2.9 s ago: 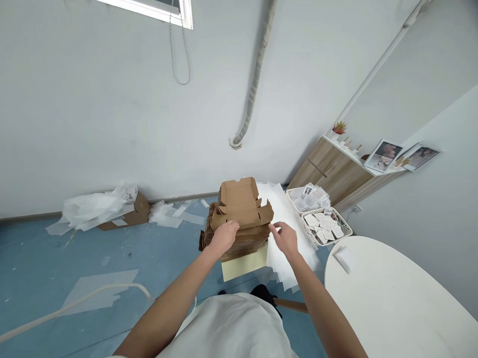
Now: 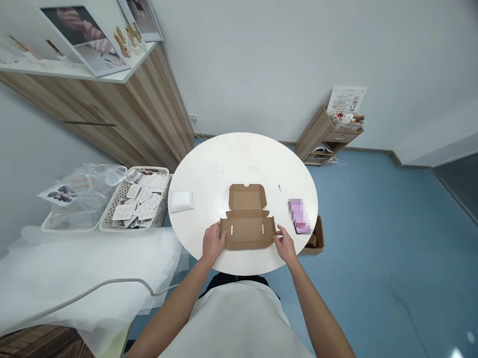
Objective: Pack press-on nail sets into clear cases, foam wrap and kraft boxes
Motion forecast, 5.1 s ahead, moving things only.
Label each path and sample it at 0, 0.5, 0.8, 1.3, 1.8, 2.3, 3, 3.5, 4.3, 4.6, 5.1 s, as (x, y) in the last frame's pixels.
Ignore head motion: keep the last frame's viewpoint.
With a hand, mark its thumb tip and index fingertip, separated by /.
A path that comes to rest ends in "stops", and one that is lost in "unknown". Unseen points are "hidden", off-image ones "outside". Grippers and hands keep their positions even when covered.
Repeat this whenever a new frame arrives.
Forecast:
kraft cardboard mailer box: (247, 224) (248, 220) (247, 219) (248, 220) (246, 223) (242, 221) (241, 220) stops
left hand: (224, 232)/(222, 222) (241, 252)/(244, 244) (240, 249)/(244, 246) (241, 246)/(240, 218) (234, 246)/(242, 219) (230, 247)/(237, 221) (182, 202)/(169, 202) (185, 201)/(174, 201) (179, 208)/(173, 204) (192, 214)/(175, 209) (213, 228)/(215, 225)
right hand: (276, 237)/(278, 225) (269, 217)/(266, 209) (263, 212)/(258, 203) (264, 215)/(256, 212) (261, 227)/(260, 213) (252, 246)/(248, 220) (251, 244)/(249, 219) (251, 244)/(249, 219) (251, 248)/(248, 218) unknown

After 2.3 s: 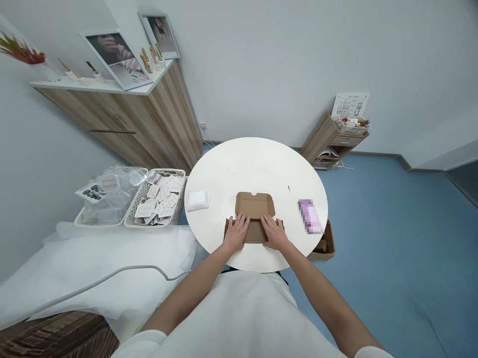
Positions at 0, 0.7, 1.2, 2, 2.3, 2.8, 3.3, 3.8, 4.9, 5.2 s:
left hand: (244, 244)/(250, 219) (198, 201)/(186, 201) (200, 201)/(191, 201) (195, 207)/(190, 204) (208, 212)/(192, 208) (227, 226)/(228, 224) (235, 224)/(233, 221) (230, 225)/(232, 227) (233, 231)/(235, 226) (238, 228)/(239, 221)

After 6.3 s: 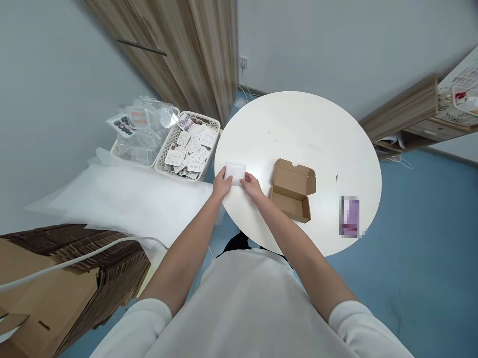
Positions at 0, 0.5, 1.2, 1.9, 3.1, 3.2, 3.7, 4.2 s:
kraft cardboard mailer box: (292, 193) (292, 193) (292, 193) (292, 193) (294, 191) (295, 194) (294, 212) (287, 213)
white foam-wrapped packet: (235, 174) (292, 195) (290, 210) (294, 209) (304, 208) (304, 208) hidden hidden
right hand: (241, 179)/(243, 171) (299, 205)/(301, 197) (298, 221)/(295, 214) (300, 222)/(295, 219) (327, 195)/(320, 181) (327, 200)/(320, 184) (326, 218)/(315, 208) (309, 223)/(312, 213)

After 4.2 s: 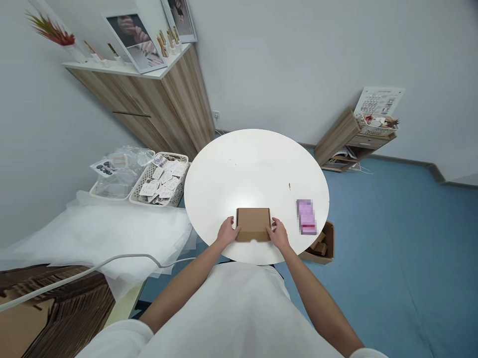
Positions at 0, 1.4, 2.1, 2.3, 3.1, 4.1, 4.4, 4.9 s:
kraft cardboard mailer box: (253, 224) (252, 219) (250, 220) (250, 221) (250, 220) (253, 225) (286, 230) (348, 245)
left hand: (239, 226)/(233, 217) (233, 221)/(236, 212) (232, 222)/(236, 212) (233, 214)/(236, 213) (230, 227)/(234, 219) (238, 229)/(238, 222) (279, 233)/(278, 221) (359, 246)/(351, 235)
right hand: (269, 227)/(272, 218) (268, 218)/(264, 224) (268, 225)/(266, 217) (268, 223)/(266, 220) (264, 231)/(265, 230) (267, 234)/(266, 228) (309, 244)/(310, 235) (372, 265)/(378, 262)

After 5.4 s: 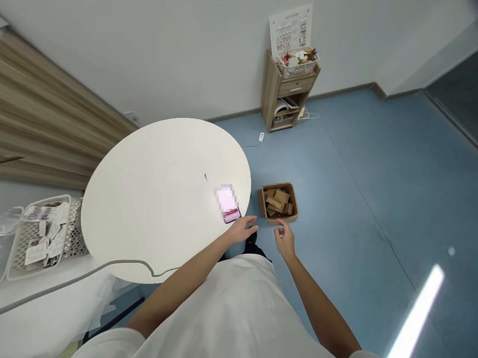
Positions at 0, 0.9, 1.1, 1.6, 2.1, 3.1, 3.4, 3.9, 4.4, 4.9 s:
card of purple press-on nails: hidden hidden hidden hidden hidden (39, 258) (13, 270) (21, 276) (123, 262) (126, 261)
left hand: (258, 228)/(258, 218) (84, 335)/(90, 320) (60, 336)/(68, 321) (28, 303)/(32, 295) (48, 263)/(49, 261) (48, 260)/(50, 254) (18, 271)/(26, 263) (28, 275)/(41, 271) (120, 266)/(128, 261) (123, 271)/(131, 256)
right hand: (277, 229)/(277, 220) (115, 314)/(116, 310) (98, 308)/(102, 303) (54, 272)/(57, 270) (52, 255)/(53, 250) (56, 254)/(62, 253) (32, 262)/(44, 262) (49, 265)/(63, 246) (135, 261)/(149, 249) (141, 258)/(154, 246)

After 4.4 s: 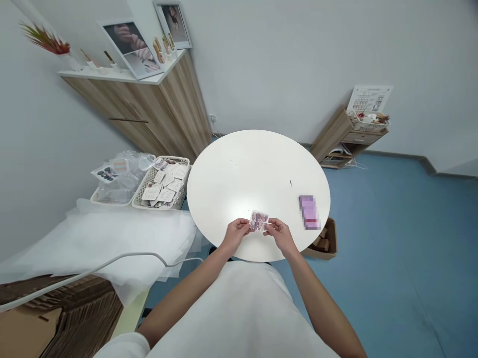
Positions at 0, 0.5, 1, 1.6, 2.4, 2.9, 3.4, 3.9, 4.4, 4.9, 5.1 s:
card of purple press-on nails: (259, 222) (259, 222) (252, 220) (252, 217) (230, 208) (204, 196) (202, 195) stops
left hand: (250, 225)/(250, 224) (252, 229)/(250, 221) (244, 225)/(244, 219) (245, 225)/(244, 203) (224, 217)/(224, 198) (198, 204)/(198, 191) (196, 204)/(196, 193) (195, 201)/(196, 191) (189, 215)/(192, 209) (201, 245)/(204, 238) (186, 262)/(189, 252)
right hand: (266, 225)/(265, 221) (268, 225)/(267, 221) (260, 224)/(262, 217) (257, 227)/(259, 208) (237, 216)/(236, 200) (208, 203)/(209, 191) (205, 203)/(210, 191) (204, 201)/(208, 189) (216, 221)/(216, 216) (224, 242)/(222, 240) (214, 248)/(212, 247)

